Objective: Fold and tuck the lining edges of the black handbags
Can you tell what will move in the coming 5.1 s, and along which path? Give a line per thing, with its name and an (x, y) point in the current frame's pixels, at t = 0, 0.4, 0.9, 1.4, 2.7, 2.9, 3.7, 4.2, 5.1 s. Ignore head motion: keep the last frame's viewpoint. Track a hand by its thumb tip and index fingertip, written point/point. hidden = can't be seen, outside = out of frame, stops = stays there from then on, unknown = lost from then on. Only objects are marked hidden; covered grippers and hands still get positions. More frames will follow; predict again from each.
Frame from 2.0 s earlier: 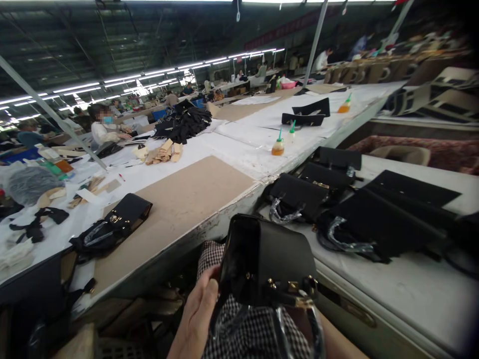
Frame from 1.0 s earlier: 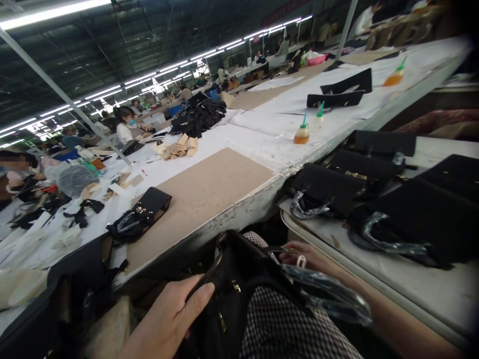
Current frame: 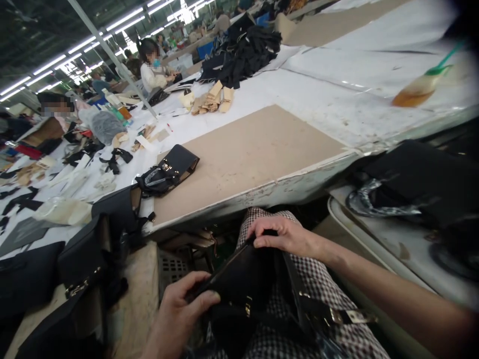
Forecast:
black handbag with gold clasp: (251, 297) (250, 295) (253, 286) (264, 287) (273, 291) (278, 289) (323, 330) (322, 313) (324, 311)
left hand: (216, 291)/(215, 282) (215, 280)/(217, 277) (221, 265)/(218, 283) (240, 254)/(224, 267) (282, 243)/(265, 250) (275, 243)/(260, 250) (279, 292)/(281, 288) (304, 264)/(306, 268) (304, 260)/(295, 266)
right hand: (257, 245)/(264, 247) (256, 238)/(263, 242) (259, 235)/(267, 241) (263, 237)/(268, 242) (282, 238)/(294, 235) (312, 246)/(305, 225) (408, 348)/(357, 300) (380, 303)/(365, 307) (383, 303)/(382, 296)

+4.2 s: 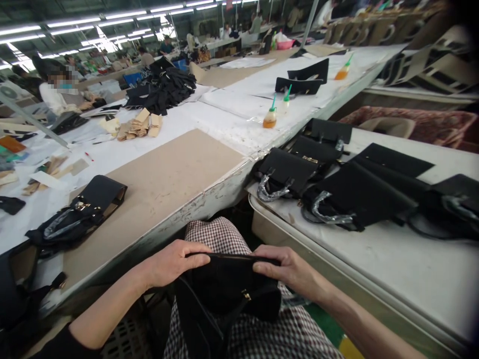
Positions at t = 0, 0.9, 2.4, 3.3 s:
left hand: (211, 259)/(218, 261) (213, 255)/(212, 263) (214, 256)/(214, 264) (227, 266)/(221, 261)
right hand: (255, 265)/(254, 272) (260, 264)/(258, 258) (257, 265)/(260, 275) (255, 254)/(249, 261)

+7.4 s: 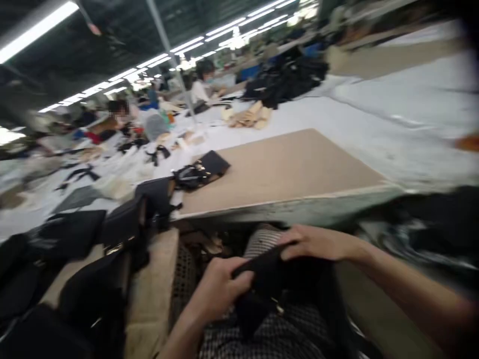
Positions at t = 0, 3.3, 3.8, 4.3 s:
black handbag with gold clasp: (288, 289) hidden hidden (338, 314)

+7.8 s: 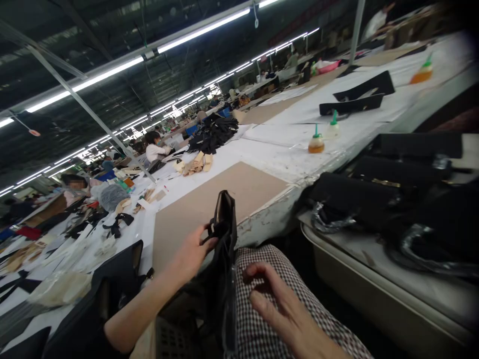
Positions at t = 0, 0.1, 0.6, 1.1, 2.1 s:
black handbag with loose lining: (222, 254) (228, 255) (268, 291) (267, 308) (257, 311)
left hand: (222, 239)/(219, 226) (230, 240)/(225, 226) (214, 296)/(219, 283) (236, 339)/(243, 324) (203, 313)/(201, 290)
right hand: (245, 298)/(243, 284) (239, 331)/(236, 294) (365, 267)/(365, 279) (269, 280)/(262, 281) (229, 266)/(233, 266)

